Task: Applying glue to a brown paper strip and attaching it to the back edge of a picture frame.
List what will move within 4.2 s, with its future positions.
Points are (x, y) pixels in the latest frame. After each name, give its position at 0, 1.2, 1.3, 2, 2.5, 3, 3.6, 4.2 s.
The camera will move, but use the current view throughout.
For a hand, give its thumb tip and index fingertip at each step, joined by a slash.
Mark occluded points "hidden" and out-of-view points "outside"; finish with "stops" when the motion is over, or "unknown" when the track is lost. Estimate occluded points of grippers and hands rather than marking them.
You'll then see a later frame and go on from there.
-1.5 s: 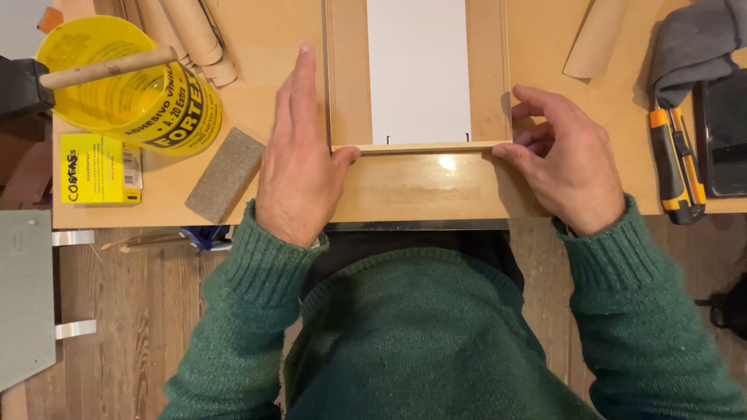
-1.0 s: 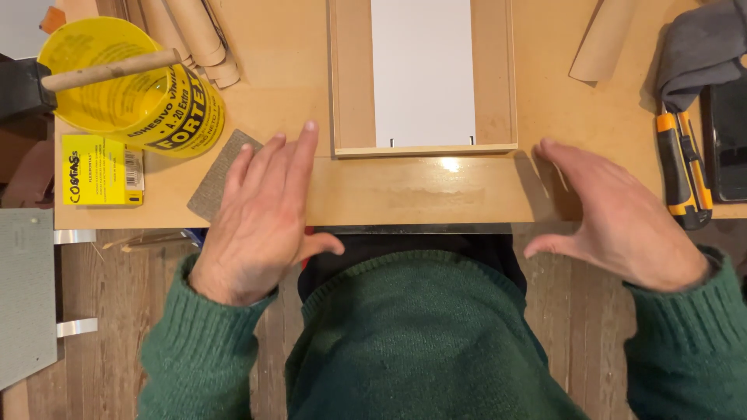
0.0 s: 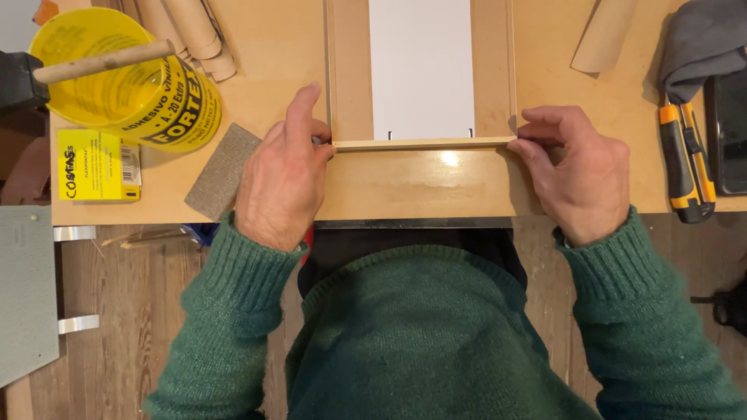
brown paper strip: (605, 35) (605, 35) (605, 35) (605, 35) (605, 35) outside (456, 314) (438, 211)
left hand: (327, 150)/(311, 88) (326, 248)/(309, 136) (326, 249)/(307, 135) (394, 285)/(399, 279) (389, 248)/(394, 252) (377, 248)/(382, 258) (420, 315)/(421, 277) (368, 213)/(356, 203)
right hand: (515, 141)/(536, 115) (546, 239)/(556, 143) (546, 243)/(555, 144) (453, 166)/(456, 151) (372, 159)/(363, 140) (582, 56)/(591, 46) (506, 354)/(474, 323) (509, 201)/(542, 177)

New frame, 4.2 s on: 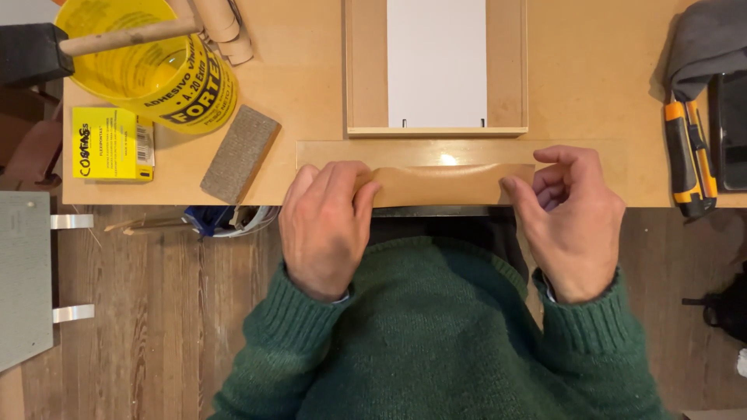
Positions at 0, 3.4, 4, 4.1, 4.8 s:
brown paper strip: (444, 187) (403, 166) (439, 173) (438, 175) (427, 179)
black foam brush with wooden handle: (89, 44) hidden (585, 146) (582, 152) (406, 167)
left hand: (375, 185)/(363, 174) (336, 194)/(353, 158) (351, 200)/(367, 169) (348, 204)/(363, 178) (341, 210)/(358, 180)

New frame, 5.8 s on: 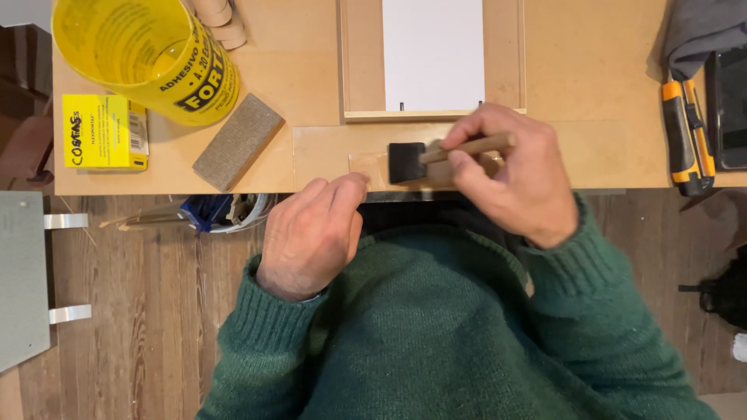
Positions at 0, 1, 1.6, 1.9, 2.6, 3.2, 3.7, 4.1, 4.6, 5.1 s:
black foam brush with wooden handle: (441, 154) (633, 162) (596, 154) (458, 179) (636, 164) (637, 160) (558, 148) (364, 150) (372, 158) (357, 140)
gray-brown sanding block: (238, 142) (238, 142) (238, 142) (238, 142) (250, 134) (286, 167) (453, 207) (433, 224) (433, 221) (430, 216)
left hand: (350, 209)/(363, 181) (347, 203)/(367, 175) (347, 204)/(365, 178) (351, 204)/(362, 182) (285, 177)/(273, 151) (305, 211)/(286, 187) (457, 241)/(449, 216) (431, 249)/(441, 219) (426, 250)/(442, 210) (426, 246)/(437, 206)
right hand: (468, 153)/(465, 146) (630, 160)/(621, 162) (606, 146)/(601, 148) (487, 183)/(484, 173) (667, 183)/(672, 175) (657, 180)/(676, 169) (555, 150)/(571, 136) (349, 166)/(371, 146) (361, 182)/(381, 160) (341, 163)/(372, 151)

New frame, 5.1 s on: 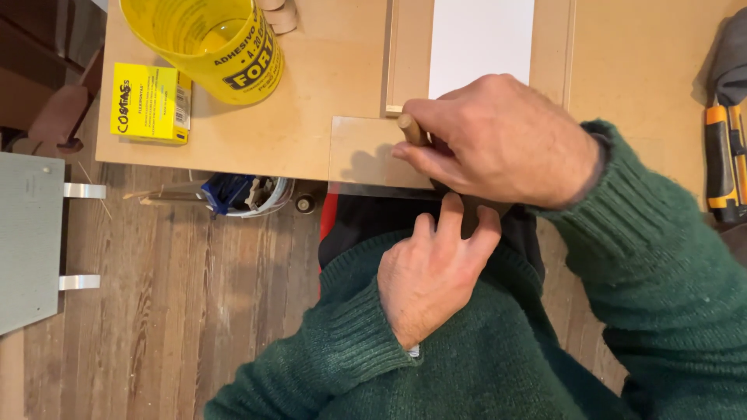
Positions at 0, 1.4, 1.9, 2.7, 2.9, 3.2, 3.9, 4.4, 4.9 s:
black foam brush with wooden handle: (414, 132) (498, 157) (618, 169) (628, 189) (557, 177) (394, 166) (401, 141) (361, 57) outside
gray-brown sanding block: (470, 216) (394, 203) (366, 184) (310, 149) stops
left hand: (466, 244)/(484, 205) (403, 233)/(382, 199) (383, 218)/(355, 194) (322, 167)/(297, 149) (331, 172)/(304, 147) (331, 169)/(301, 149) (327, 167)/(296, 148) (322, 167)/(288, 145) (323, 168)/(288, 146)
right hand: (396, 153)/(426, 145) (523, 144)/(518, 147) (654, 163)/(650, 166) (647, 179)/(667, 179) (535, 182)/(564, 182) (384, 179)/(417, 173) (385, 144)/(405, 138) (376, 61)/(395, 36) outside

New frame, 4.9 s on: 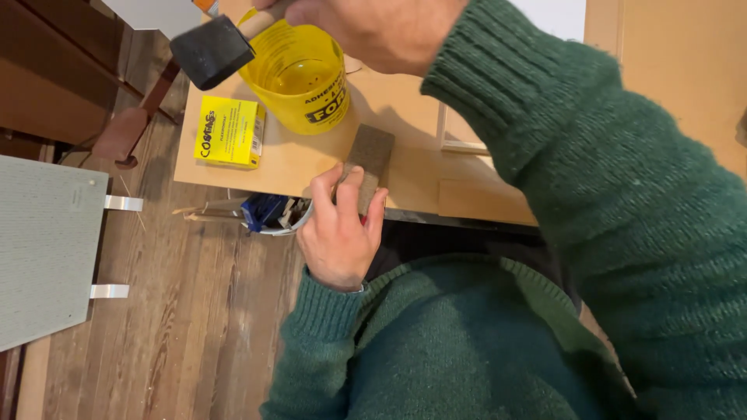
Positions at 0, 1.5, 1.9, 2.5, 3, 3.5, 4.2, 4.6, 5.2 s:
brown paper strip: (490, 202) (511, 216) (522, 216) (523, 185) (541, 136) (539, 145) stops
black foam brush with wooden handle: (254, 26) (247, 55) stops
gray-brown sanding block: (365, 167) (441, 160) (415, 157) stops
left hand: (382, 190)/(356, 168) (420, 207)/(414, 177) (426, 213)/(419, 184) (483, 226)/(478, 191) (455, 128)/(445, 101) (465, 143)/(457, 122) (466, 145)/(466, 129) (466, 147)/(463, 133) (465, 136)/(462, 129)
right hand: (302, 26)/(287, 17) (675, 231)/(634, 218) (634, 254)/(642, 228) (650, 165)/(662, 144) (646, 138)/(641, 139) (638, 146)/(633, 144) stops

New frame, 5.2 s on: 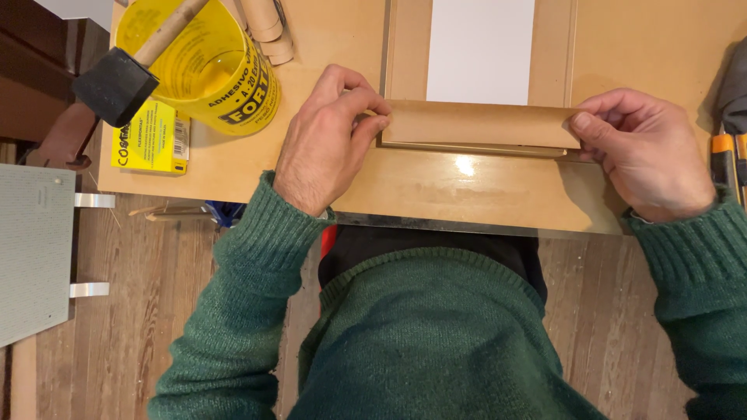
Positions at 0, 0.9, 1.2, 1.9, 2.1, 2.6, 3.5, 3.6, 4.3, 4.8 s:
left hand: (382, 121)/(378, 114) (386, 131)/(380, 115) (385, 134)/(382, 102) (377, 136)/(380, 123) (383, 128)/(383, 109) (385, 130)/(383, 109) (381, 137)/(382, 107) (381, 138)/(382, 106) (473, 230)/(428, 146) (529, 248)/(494, 149)

